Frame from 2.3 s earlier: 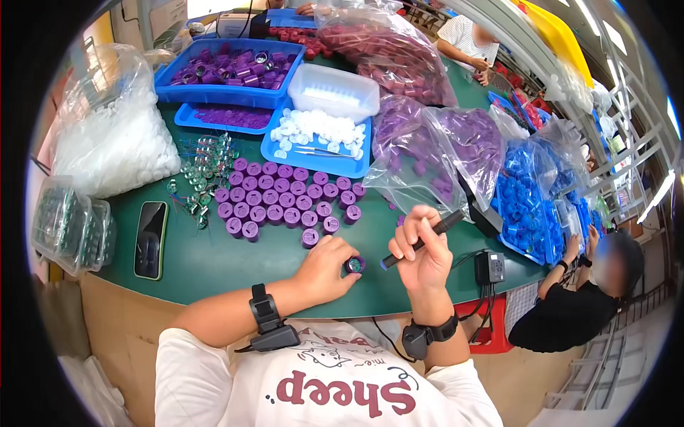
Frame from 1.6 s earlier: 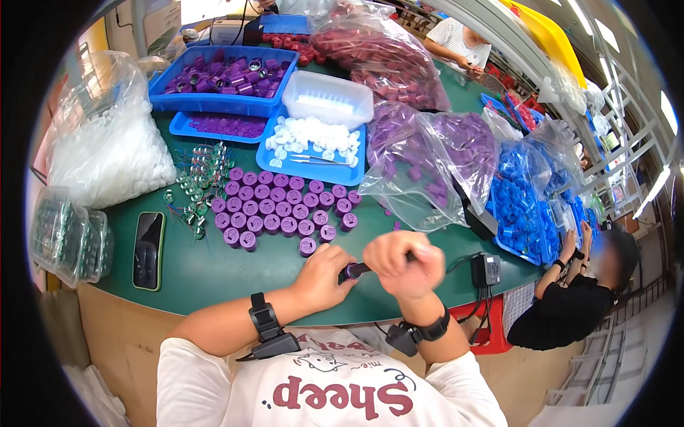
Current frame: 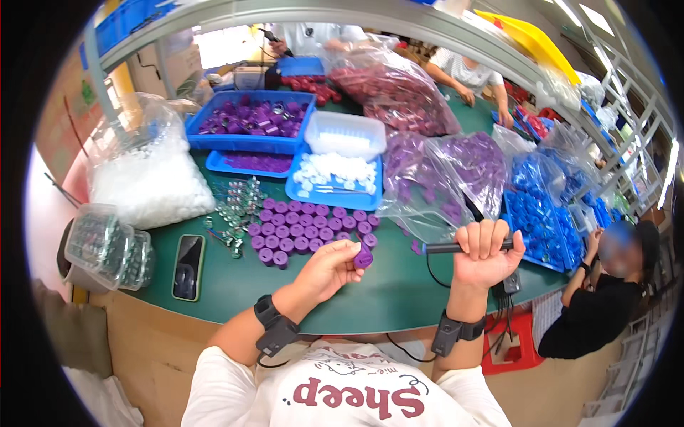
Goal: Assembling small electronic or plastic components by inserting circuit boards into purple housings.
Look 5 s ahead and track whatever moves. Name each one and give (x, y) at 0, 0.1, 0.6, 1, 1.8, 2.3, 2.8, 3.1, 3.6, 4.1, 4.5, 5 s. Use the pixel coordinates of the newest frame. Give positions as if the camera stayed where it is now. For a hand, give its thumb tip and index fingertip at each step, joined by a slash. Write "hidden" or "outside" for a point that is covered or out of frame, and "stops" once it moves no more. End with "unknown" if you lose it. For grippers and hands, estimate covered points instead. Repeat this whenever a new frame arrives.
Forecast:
black rod-shaped pressing tool: (468, 247) (451, 249) (389, 238) (361, 195) (362, 253) (386, 261) (437, 269) (448, 261) (423, 271) (427, 271) (445, 265) (440, 269)
purple cylindrical housing: (362, 258) (351, 248) hidden hidden hidden hidden hidden hidden hidden hidden hidden hidden
small round wired circuit board: hidden hidden hidden hidden hidden (215, 227) (402, 272) (393, 264) (394, 263) (394, 264) (422, 250) (418, 254)
left hand: (361, 253)/(363, 255) (343, 237)/(348, 246) (250, 115)/(236, 110) (292, 181)/(290, 166) (239, 238)/(233, 220) (222, 233)/(216, 218) (392, 275)/(402, 259) (388, 273)/(400, 251) (387, 268)/(391, 254) (385, 259)/(400, 253) (359, 181)/(354, 178) (352, 173)/(347, 170)
right hand: (519, 233)/(492, 254) (498, 229)/(476, 251) (376, 244)/(382, 234) (350, 200)/(353, 192) (342, 258)/(345, 252) (367, 259)/(369, 258) (430, 240)/(423, 238) (434, 251)/(438, 241) (399, 271)/(399, 255) (402, 267)/(400, 256) (427, 250)/(425, 243) (422, 257)/(423, 250)

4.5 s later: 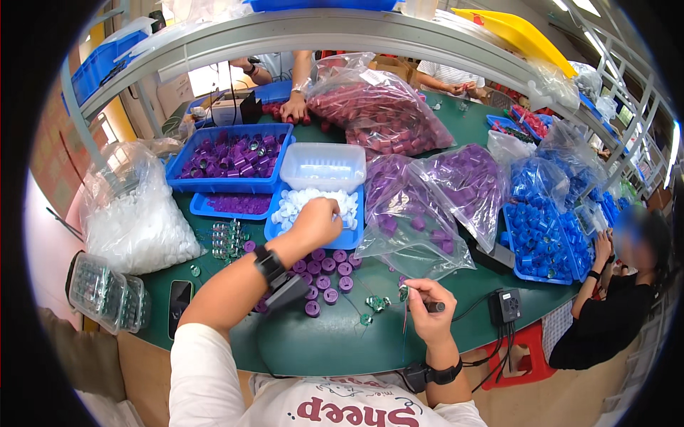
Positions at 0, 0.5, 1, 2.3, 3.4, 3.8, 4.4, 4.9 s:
black rod-shaped pressing tool: (430, 306) (424, 311) (430, 318) (403, 311) (402, 322) (391, 341) (392, 339) (390, 333)
purple cylindrical housing: (312, 309) (312, 309) (312, 309) (312, 309) (312, 309) (312, 309) (312, 307) (347, 325)
small round wired circuit board: (404, 291) (399, 296) (407, 302) (370, 302) (378, 301) (383, 325) (368, 323) (364, 324)
white plastic disc insert: hidden hidden hidden (360, 293) (373, 299) (381, 325) (365, 322) hidden
left hand: (339, 218)/(335, 214) (337, 206)/(332, 202) (343, 209)/(338, 204) (356, 297)/(358, 281) (369, 313)/(371, 300) (367, 332)/(376, 326) (319, 313)/(311, 299) (342, 337)/(347, 314)
right hand: (410, 291)/(407, 283) (404, 299)/(405, 291) (410, 305)/(412, 302) (375, 302)/(379, 305) (382, 305)/(387, 304) (391, 321)/(381, 320) (378, 326)/(373, 328) (368, 327)/(365, 331)

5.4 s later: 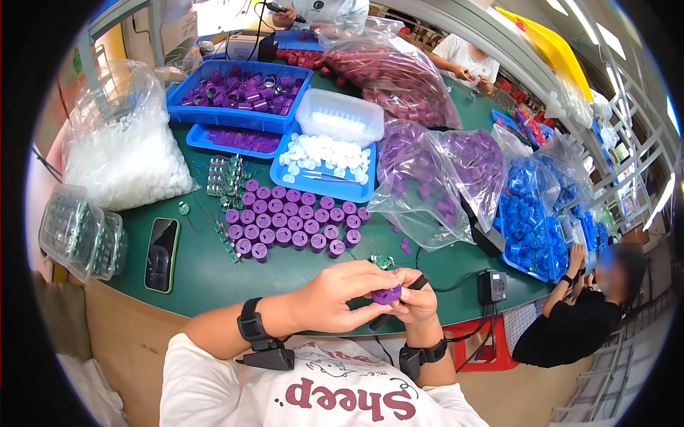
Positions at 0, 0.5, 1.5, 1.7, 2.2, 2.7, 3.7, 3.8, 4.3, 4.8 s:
black rod-shaped pressing tool: (400, 302) (397, 293) (406, 292) (408, 290) (407, 291) (400, 285) (429, 269) (427, 268) hidden hidden
purple cylindrical housing: (387, 294) (391, 278) (388, 273) (391, 271) (405, 279) (389, 259) (415, 266) stops
left hand: (384, 306)/(396, 281) (394, 286)/(401, 264) (374, 283)/(396, 260) (382, 283)/(400, 255) (397, 286)/(421, 265) (380, 271)/(397, 247) (413, 281)/(431, 254) (409, 279)/(423, 251) (416, 279)/(413, 252) (422, 286)/(414, 255)
right hand: (406, 290)/(398, 295) (410, 269)/(400, 268) (398, 280)/(391, 279) (400, 277)/(393, 275) (413, 279)/(401, 277) (401, 264)/(394, 262) (429, 270)/(411, 265) (419, 267)/(402, 263) (415, 264)/(400, 262) (418, 273)/(392, 258)

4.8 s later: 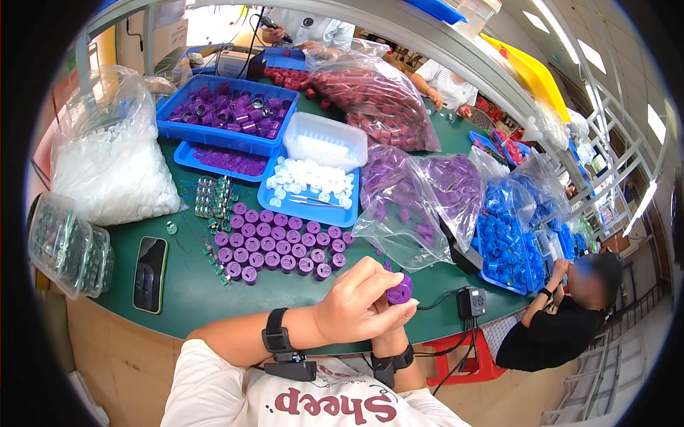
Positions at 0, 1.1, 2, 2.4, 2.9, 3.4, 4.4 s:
black rod-shaped pressing tool: hidden hidden (381, 297) (337, 300) (325, 299) (328, 295) (352, 282)
purple cylindrical housing: (399, 290) (398, 292) (317, 304) (316, 305) (318, 306) (318, 305) (318, 297)
left hand: (408, 306)/(401, 278) (402, 303)/(395, 283) (315, 313)/(319, 296) (316, 314)/(318, 300) (319, 316)/(321, 301) (319, 315)/(318, 301) (319, 308)/(325, 289)
right hand: (402, 293)/(377, 280) (409, 288)/(392, 283) (421, 272)/(386, 309) (350, 285)/(344, 310) (327, 281)/(335, 304) (336, 278)/(336, 301) (386, 250)/(367, 284)

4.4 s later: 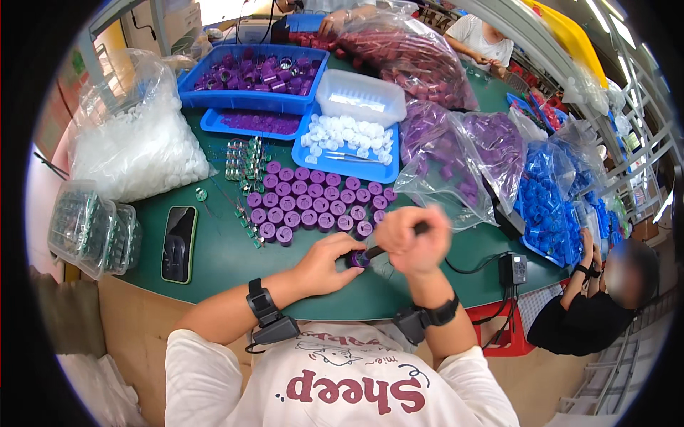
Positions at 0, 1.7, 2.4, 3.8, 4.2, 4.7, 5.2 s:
black rod-shaped pressing tool: (395, 240) (425, 258) (403, 270) (447, 238) (442, 244) (438, 245) (432, 248)
small round wired circuit board: hidden (399, 256) (397, 254) (424, 216) (421, 223) (416, 226) (410, 232)
white plastic disc insert: hidden hidden hidden (399, 204) (399, 216) (400, 218) (396, 221)
left hand: (358, 271)/(365, 250) (310, 126)/(304, 92) (354, 150)/(353, 145) (398, 204)/(399, 198) (398, 220)/(403, 213) (399, 222)/(402, 216) (394, 222)/(397, 209)
right hand: (433, 205)/(411, 244) (413, 261)/(411, 250) (407, 269)/(402, 260) (431, 217)/(432, 210) (426, 226)/(426, 215) (425, 222)/(421, 218) (418, 227)/(417, 222)

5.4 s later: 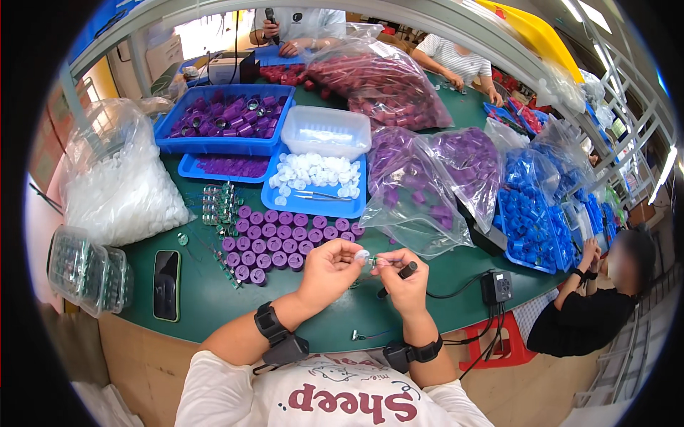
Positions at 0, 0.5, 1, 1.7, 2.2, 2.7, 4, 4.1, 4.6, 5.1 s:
black rod-shaped pressing tool: (398, 280) (397, 278) (397, 286) (414, 293) (409, 293) (411, 293) (416, 306) (415, 305) (413, 313) (417, 288)
purple cylindrical housing: hidden hidden hidden hidden hidden (338, 274) (409, 291) (413, 291) (405, 300) (353, 297)
small round wired circuit board: (374, 265) (374, 260) (379, 265) (409, 271) (397, 266) (399, 266) hidden hidden hidden hidden
white plastic disc insert: (362, 257) (370, 257) (376, 262) (404, 269) (392, 263) (394, 262) hidden hidden hidden hidden
left hand: (363, 260)/(363, 249) (363, 265)/(369, 250) (369, 277)/(377, 261) (329, 281)/(348, 264) (323, 279)/(332, 266) (330, 283)/(341, 271) (408, 298)/(423, 280) (411, 297)/(424, 278) (405, 305)/(414, 291) (356, 305)/(362, 285)
right hand: (381, 261)/(380, 256) (378, 261)/(383, 260) (384, 264)/(390, 259) (421, 266)/(413, 267) (407, 268)/(404, 265) (407, 269)/(404, 265) (424, 280)/(417, 282) (426, 280)/(417, 283) (427, 287)/(415, 295) (429, 271)/(416, 295)

